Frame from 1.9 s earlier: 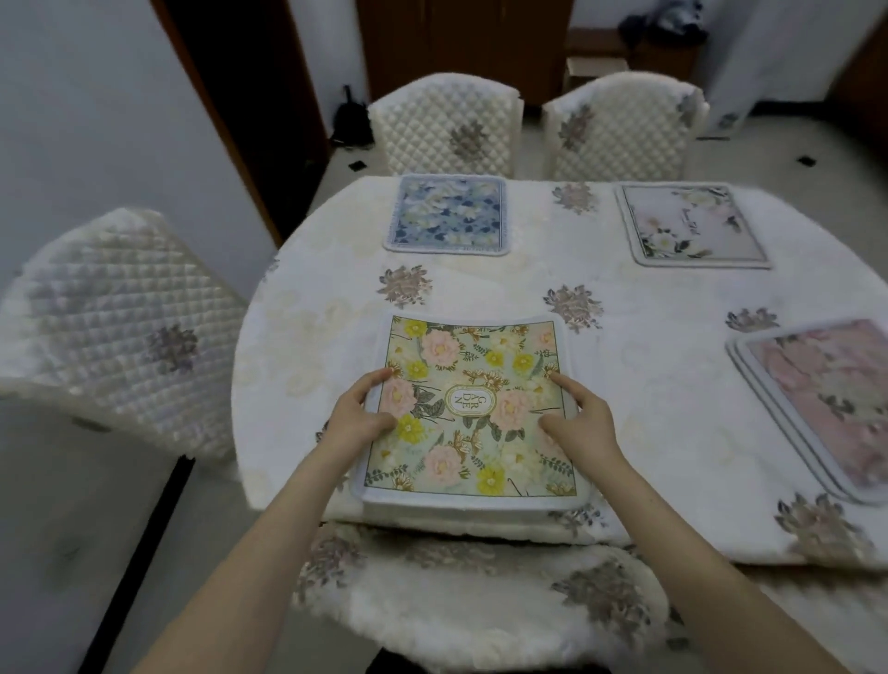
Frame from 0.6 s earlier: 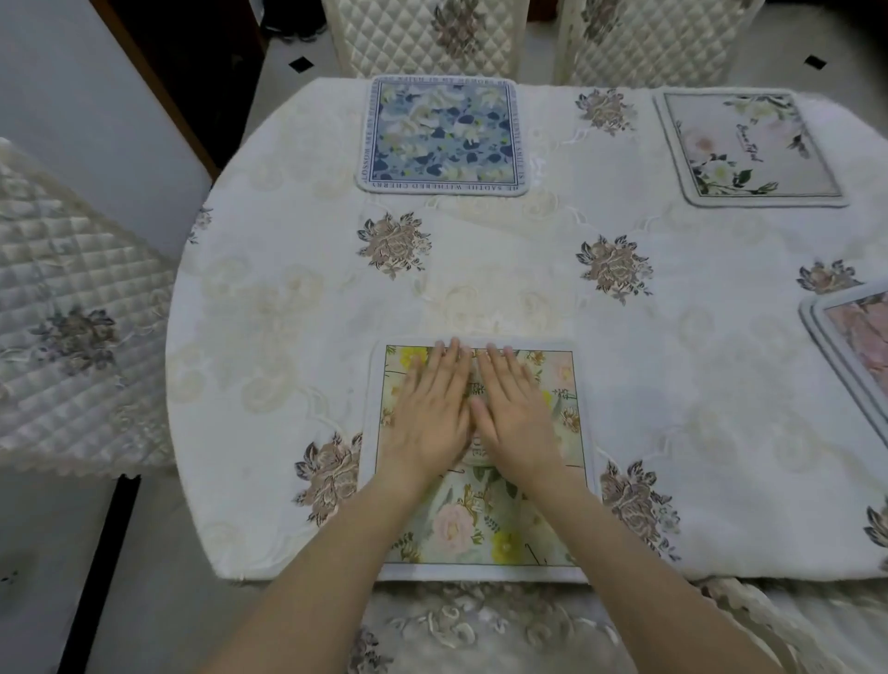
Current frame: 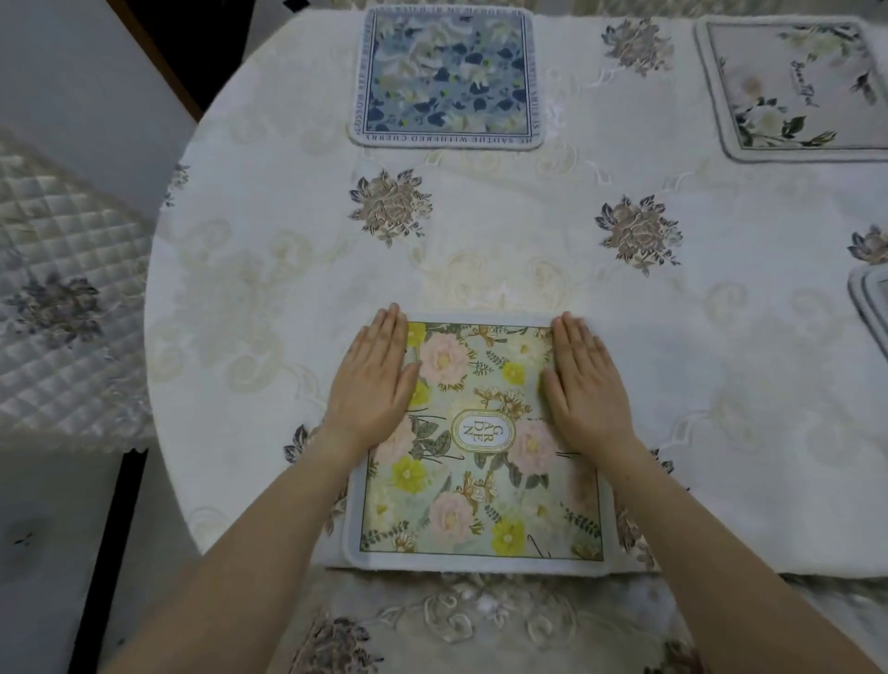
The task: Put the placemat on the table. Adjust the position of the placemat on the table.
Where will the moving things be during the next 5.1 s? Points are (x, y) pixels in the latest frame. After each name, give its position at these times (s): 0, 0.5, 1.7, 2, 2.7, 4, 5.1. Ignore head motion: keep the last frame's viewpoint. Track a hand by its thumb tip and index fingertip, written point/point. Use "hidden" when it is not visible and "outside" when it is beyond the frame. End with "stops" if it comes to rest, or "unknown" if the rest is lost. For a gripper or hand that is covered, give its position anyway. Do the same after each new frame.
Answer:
pink floral placemat: (878, 299) (878, 299) (878, 299) (878, 299) (878, 299) (878, 299) (859, 348)
left hand: (412, 358)/(399, 313) (489, 485)/(483, 423) (472, 486)/(466, 415) (513, 666)/(526, 535) outside/(869, 661) outside outside
right hand: (549, 364)/(561, 320) (460, 455)/(469, 407) (594, 503)/(600, 434) outside/(760, 619) outside outside outside

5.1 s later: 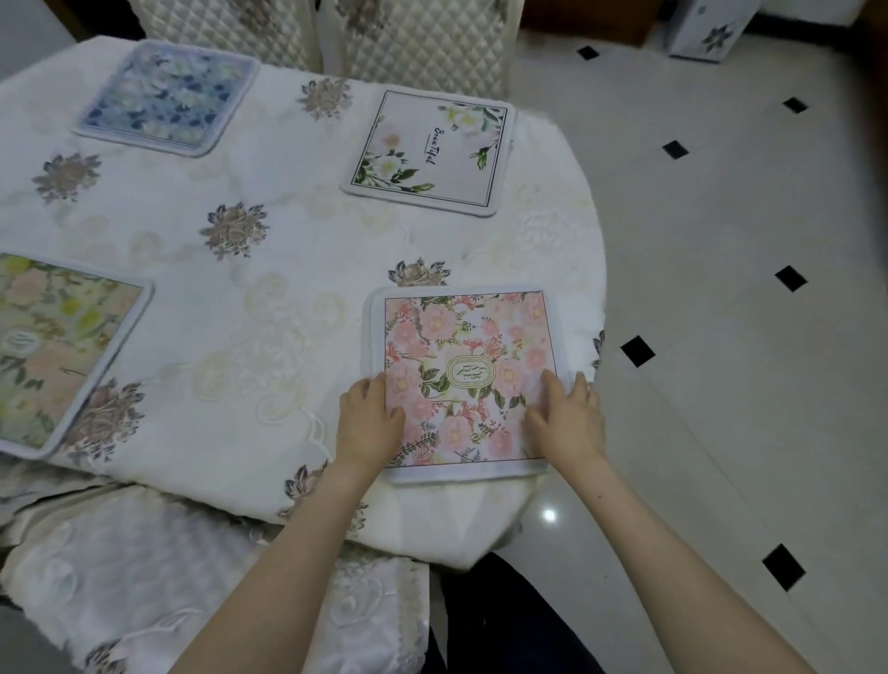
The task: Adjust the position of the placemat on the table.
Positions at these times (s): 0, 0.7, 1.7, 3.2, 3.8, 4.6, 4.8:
pink floral placemat: (469, 374) (468, 372) (521, 334) (328, 406) (325, 415) stops
left hand: (393, 408)/(380, 373) (392, 399)/(375, 361) (443, 341)/(438, 303) (230, 426)/(242, 390) (233, 441)/(236, 410) (277, 360)/(281, 323) (274, 368)/(278, 330)
right hand: (534, 404)/(550, 372) (551, 392)/(545, 367) (595, 380)/(595, 356) (403, 455)/(414, 412) (345, 465)/(379, 421) (381, 378)/(415, 347) (378, 380)/(417, 354)

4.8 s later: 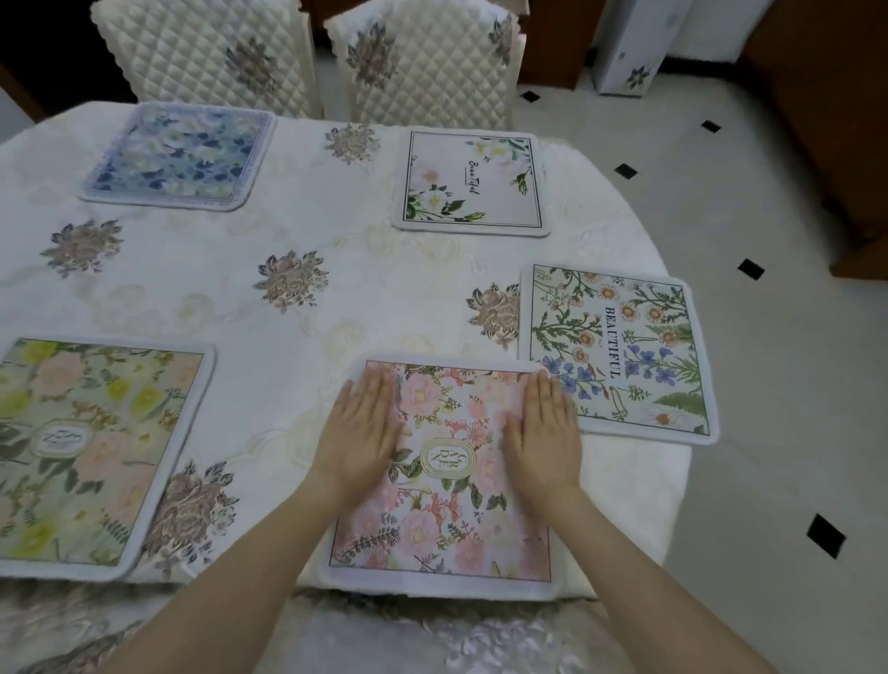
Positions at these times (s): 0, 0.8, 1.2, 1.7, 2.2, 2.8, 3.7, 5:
white wildflower placemat printed BEAUTIFUL: (615, 346) (615, 346) (615, 346) (615, 346) (615, 346) (615, 346) (615, 346) (644, 322)
left hand: (396, 415)/(385, 374) (376, 491)/(372, 447) (438, 481)/(432, 451) outside/(752, 631) outside/(865, 586) (817, 372)/(784, 332) (752, 343)/(696, 343) (700, 368)/(646, 370)
right hand: (514, 408)/(538, 376) (497, 503)/(497, 453) (554, 484)/(545, 439) outside/(834, 624) outside outside/(867, 324) (744, 259)/(702, 249) (676, 265)/(638, 255)

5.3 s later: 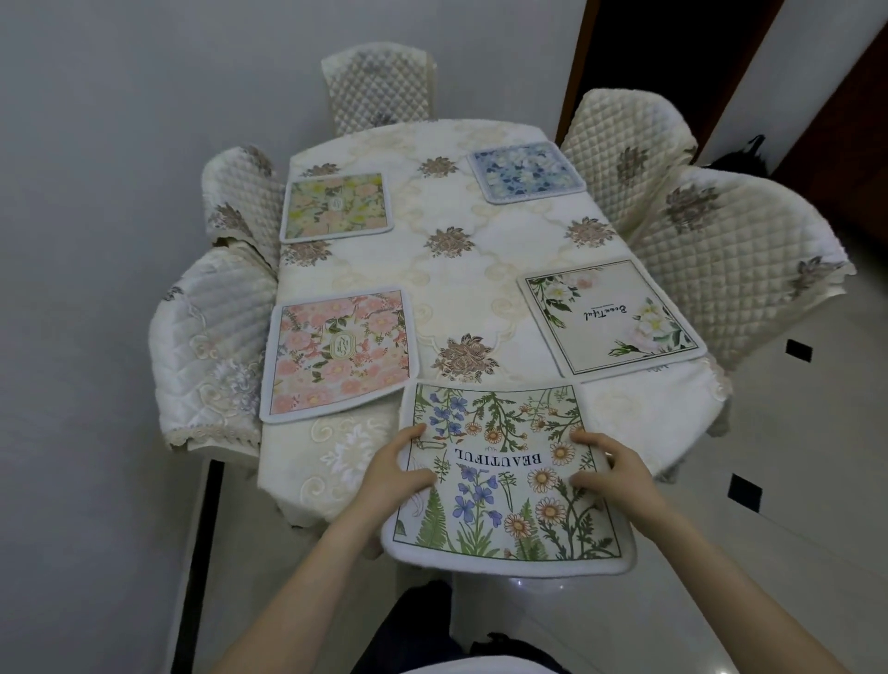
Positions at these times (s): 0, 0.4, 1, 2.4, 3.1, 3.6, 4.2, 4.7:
white wildflower placemat printed BEAUTIFUL: (499, 464) (484, 425) (373, 399) outside outside outside (876, 125) (818, 83)
left hand: (433, 475)/(427, 426) (408, 448)/(394, 392) (281, 415)/(275, 358) outside outside outside (856, 118)/(845, 98) (810, 76)/(793, 63)
right hand: (572, 481)/(570, 440) (555, 437)/(560, 395) (434, 420)/(456, 376) outside outside outside outside (863, 72)/(860, 59)

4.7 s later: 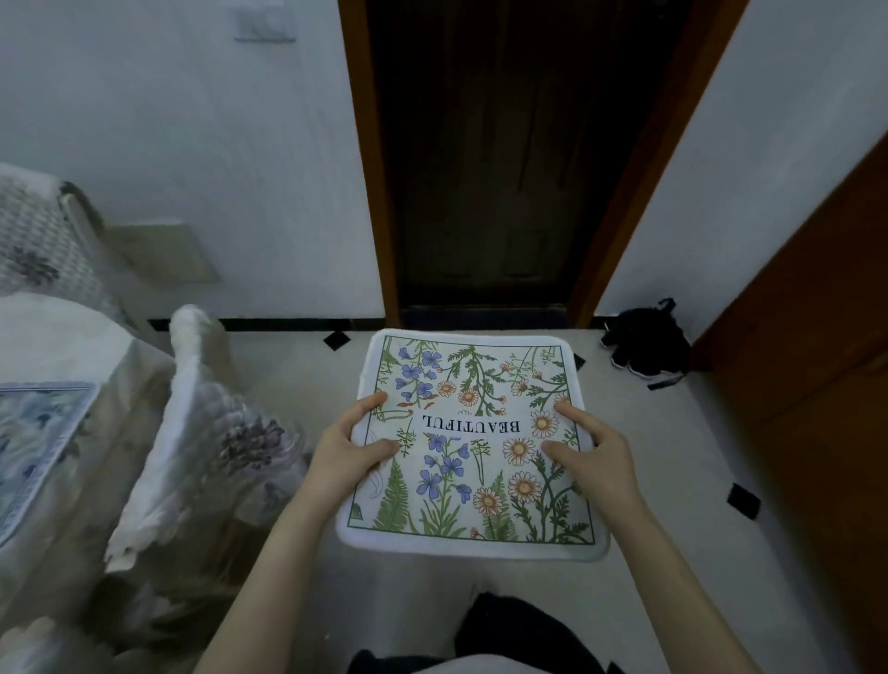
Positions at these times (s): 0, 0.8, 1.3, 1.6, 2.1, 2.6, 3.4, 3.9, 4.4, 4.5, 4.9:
white wildflower placemat printed BEAUTIFUL: (472, 429) (359, 252) (278, 207) (237, 181) (169, 186) (57, 204) outside outside outside stops
left hand: (399, 447)/(388, 397) (312, 265)/(295, 243) (240, 222)/(218, 205) (209, 194)/(183, 182) (157, 196)/(123, 193) (45, 221)/(3, 221) outside outside outside outside outside
right hand: (542, 445)/(553, 404) (403, 236)/(402, 215) (314, 184)/(308, 168) (267, 154)/(256, 141) (191, 156)/(168, 146) (74, 166)/(46, 158) outside outside outside outside outside

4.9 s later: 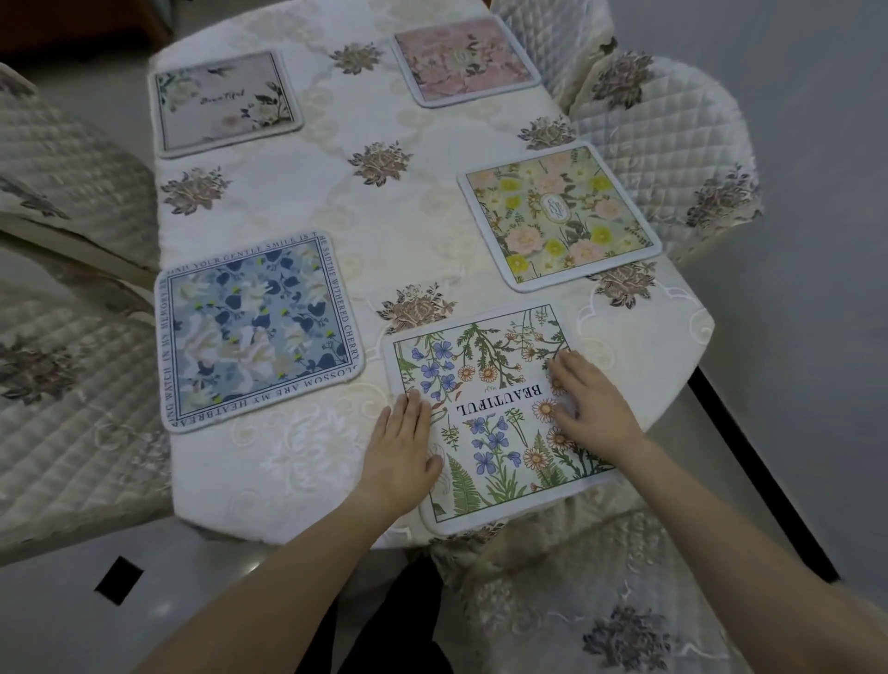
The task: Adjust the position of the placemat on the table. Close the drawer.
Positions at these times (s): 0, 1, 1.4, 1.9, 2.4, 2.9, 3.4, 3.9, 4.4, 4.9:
left hand: (442, 444)/(423, 392) (451, 364)/(437, 327) (429, 370)/(412, 334) (451, 409)/(437, 369) (473, 451)/(459, 416) (462, 462)/(446, 417) (451, 461)/(440, 421) (382, 401)/(383, 379) (85, 576)/(74, 509) outside
right hand: (552, 404)/(553, 362) (478, 346)/(479, 312) (513, 338)/(516, 303) (500, 365)/(502, 331) (480, 444)/(477, 411) (535, 425)/(539, 382) (537, 420)/(539, 381) (440, 361)/(446, 336) (114, 539)/(129, 470) outside

